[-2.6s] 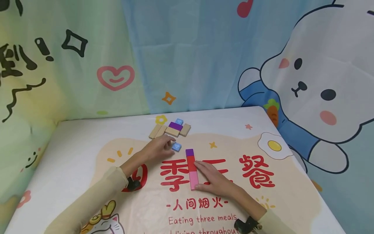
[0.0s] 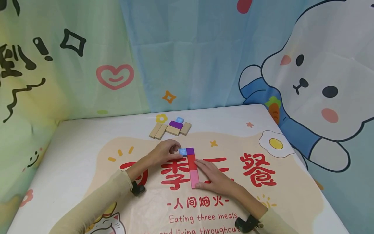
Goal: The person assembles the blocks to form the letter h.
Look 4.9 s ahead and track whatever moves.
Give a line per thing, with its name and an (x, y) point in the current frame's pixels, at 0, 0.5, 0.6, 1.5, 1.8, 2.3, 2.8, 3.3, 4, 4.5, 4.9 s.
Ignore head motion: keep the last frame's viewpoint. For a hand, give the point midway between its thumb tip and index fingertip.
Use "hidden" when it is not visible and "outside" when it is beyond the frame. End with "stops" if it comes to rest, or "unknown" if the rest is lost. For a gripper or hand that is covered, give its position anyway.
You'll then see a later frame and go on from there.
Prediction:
left hand: (186, 152) (186, 138) (186, 131) (186, 120) (185, 122) (185, 121) stops

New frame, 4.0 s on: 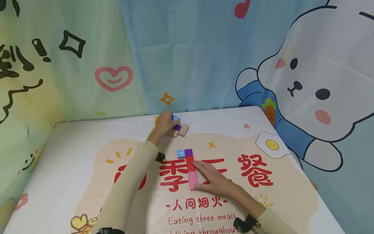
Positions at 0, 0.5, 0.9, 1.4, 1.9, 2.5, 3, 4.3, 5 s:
light blue cube: (176, 119) (175, 119) (176, 120) (176, 120) (178, 123) (179, 124) (178, 125) (177, 133) (171, 151)
left hand: (182, 121) (181, 121) (181, 121) (181, 121) (185, 124) (185, 125) (184, 126) (184, 134) (179, 151)

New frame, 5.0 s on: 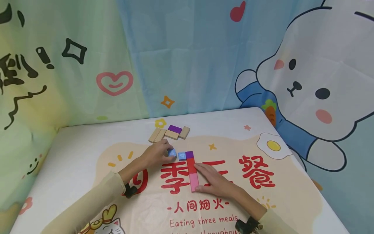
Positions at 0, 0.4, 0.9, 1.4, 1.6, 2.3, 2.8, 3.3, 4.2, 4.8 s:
left hand: (180, 153) (180, 157) (181, 157) (182, 157) (182, 157) (182, 157) (180, 149) (175, 141) (181, 135) (191, 131)

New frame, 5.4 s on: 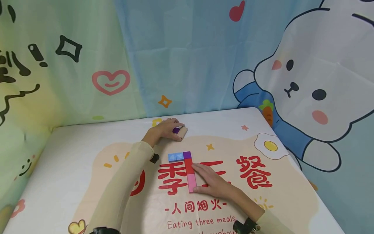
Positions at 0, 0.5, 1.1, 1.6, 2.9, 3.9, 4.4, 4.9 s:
plain wooden block: (182, 133) (182, 132) (177, 133) (167, 141) (158, 159) (160, 159) stops
left hand: (188, 132) (188, 132) (183, 133) (174, 141) (165, 159) (166, 159) stops

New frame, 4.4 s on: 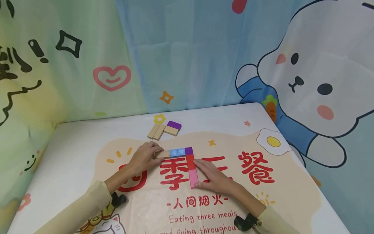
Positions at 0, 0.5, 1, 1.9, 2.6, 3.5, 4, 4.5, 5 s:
plain wooden block: (153, 131) (153, 131) (153, 131) (153, 131) (153, 131) (146, 156) (151, 163) stops
left hand: (169, 154) (171, 154) (171, 150) (160, 131) (160, 131) (153, 156) (158, 162) stops

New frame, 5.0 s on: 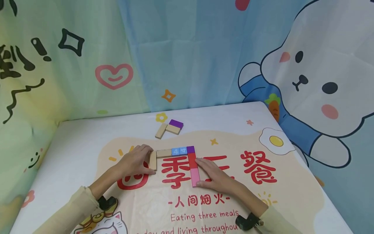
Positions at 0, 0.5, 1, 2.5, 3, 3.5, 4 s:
left hand: (161, 160) (161, 160) (158, 151) (165, 131) (171, 128) stops

